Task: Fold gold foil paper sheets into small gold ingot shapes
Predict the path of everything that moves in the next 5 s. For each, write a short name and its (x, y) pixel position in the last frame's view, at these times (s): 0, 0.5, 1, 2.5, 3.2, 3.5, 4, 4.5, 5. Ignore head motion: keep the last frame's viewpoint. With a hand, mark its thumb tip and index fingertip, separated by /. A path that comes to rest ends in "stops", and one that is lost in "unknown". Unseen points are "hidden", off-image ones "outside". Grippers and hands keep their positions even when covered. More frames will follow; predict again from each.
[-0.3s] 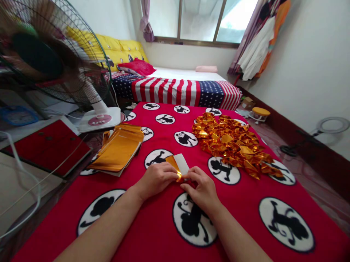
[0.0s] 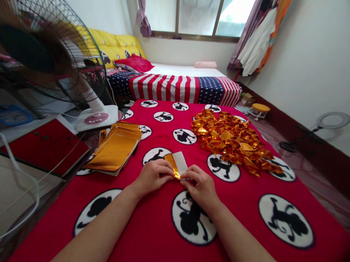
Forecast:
left hand: (174, 177)/(176, 177) (174, 177)/(175, 178) (175, 173)/(173, 175) (174, 172)/(170, 176) (173, 171)/(174, 172) (173, 171)/(174, 173) (173, 171)/(174, 174) (167, 167)/(170, 170) (169, 171)/(169, 173)

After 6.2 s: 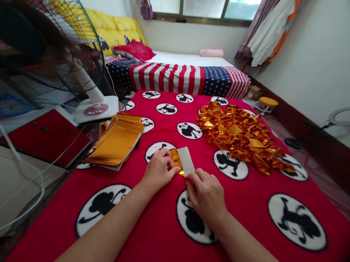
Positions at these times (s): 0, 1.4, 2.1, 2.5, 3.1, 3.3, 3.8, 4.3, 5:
gold foil paper sheet with white back: (182, 161) (186, 167) (187, 168) (187, 166) stops
left hand: (180, 167)/(173, 170) (179, 168)/(180, 169) (181, 179)/(183, 172) (179, 175)/(184, 173) (179, 175)/(180, 177) (180, 176)/(180, 177) (179, 176)/(180, 177) (181, 177)/(180, 178) (183, 176)/(180, 177)
right hand: (188, 180)/(187, 181) (191, 154)/(191, 152) (192, 181)/(185, 180) (187, 180)/(184, 180) (187, 175)/(188, 178) stops

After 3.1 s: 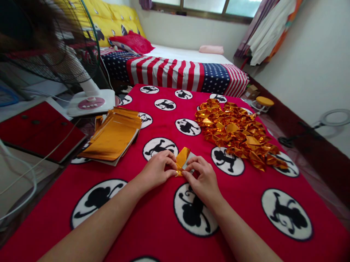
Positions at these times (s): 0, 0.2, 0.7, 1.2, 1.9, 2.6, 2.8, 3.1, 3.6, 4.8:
right hand: (185, 171)/(186, 173) (185, 171)/(186, 173) (185, 169)/(187, 173) (186, 169)/(187, 174) (186, 170)/(187, 174) (187, 170)/(189, 171) (192, 170)/(192, 170) (188, 170)/(184, 170) (183, 170)/(178, 172) (180, 174)/(178, 171)

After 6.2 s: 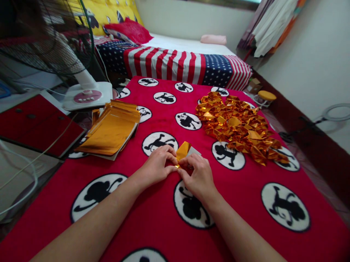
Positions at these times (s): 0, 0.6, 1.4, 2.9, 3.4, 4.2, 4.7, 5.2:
gold foil paper sheet with white back: (185, 154) (185, 154) (185, 154) (184, 154) (184, 156) (183, 154) (181, 155) (184, 162)
left hand: (177, 168)/(178, 167) (178, 167)/(178, 167) (178, 167)/(178, 167) (177, 167)/(178, 167) (177, 168)/(178, 167) (170, 157)/(172, 155) (171, 154)/(175, 156) (170, 154)/(176, 157)
right hand: (179, 169)/(179, 166) (182, 167)/(179, 165) (182, 166)/(180, 165) (186, 168)/(182, 163) (188, 165)/(187, 160) (190, 153)/(187, 156) (189, 150)/(185, 147) (193, 157)/(192, 157)

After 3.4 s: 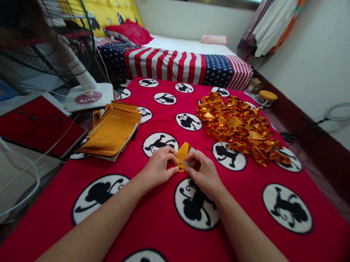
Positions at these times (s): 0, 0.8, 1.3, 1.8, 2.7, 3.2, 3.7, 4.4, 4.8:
gold foil paper sheet with white back: (185, 156) (183, 155) (182, 156) (185, 163) (181, 163) (181, 164) (180, 163) stops
left hand: (178, 169)/(178, 168) (170, 158)/(173, 156) (171, 155)/(175, 157) (171, 155)/(176, 157) (173, 157)/(177, 158) (175, 161)/(177, 157) (172, 157)/(176, 157) (167, 153)/(174, 154) (170, 153)/(173, 155)
right hand: (188, 166)/(187, 161) (190, 154)/(188, 157) (190, 151)/(185, 147) (194, 158)/(192, 158) (184, 163)/(176, 164) (187, 162)/(177, 163) (183, 163)/(175, 164) (182, 165)/(174, 164) (180, 166)/(173, 164)

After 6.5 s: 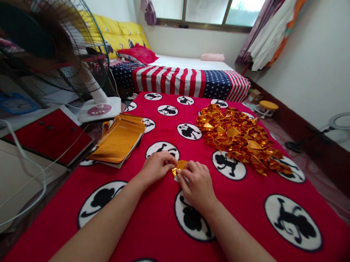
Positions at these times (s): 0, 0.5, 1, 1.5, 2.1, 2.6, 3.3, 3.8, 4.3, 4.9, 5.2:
gold foil paper sheet with white back: (179, 170) (179, 169) (180, 169) (176, 172) (177, 169) (176, 167) (174, 169) (171, 168) (177, 167) stops
left hand: (174, 166)/(176, 166) (175, 173)/(178, 168) (175, 167)/(178, 167) (168, 162)/(173, 164) (174, 170)/(179, 174) (171, 174)/(178, 176) (171, 183)/(178, 179) (175, 185)/(180, 185) (176, 182)/(177, 182) (174, 184)/(179, 183) (173, 183)/(177, 184)
right hand: (179, 173)/(181, 178) (180, 173)/(180, 177) (180, 173)/(179, 177) (196, 172)/(185, 165) (192, 174)/(183, 173) (190, 176)/(182, 172) (187, 176)/(180, 178) (180, 176)/(175, 176) (184, 175)/(179, 177) stops

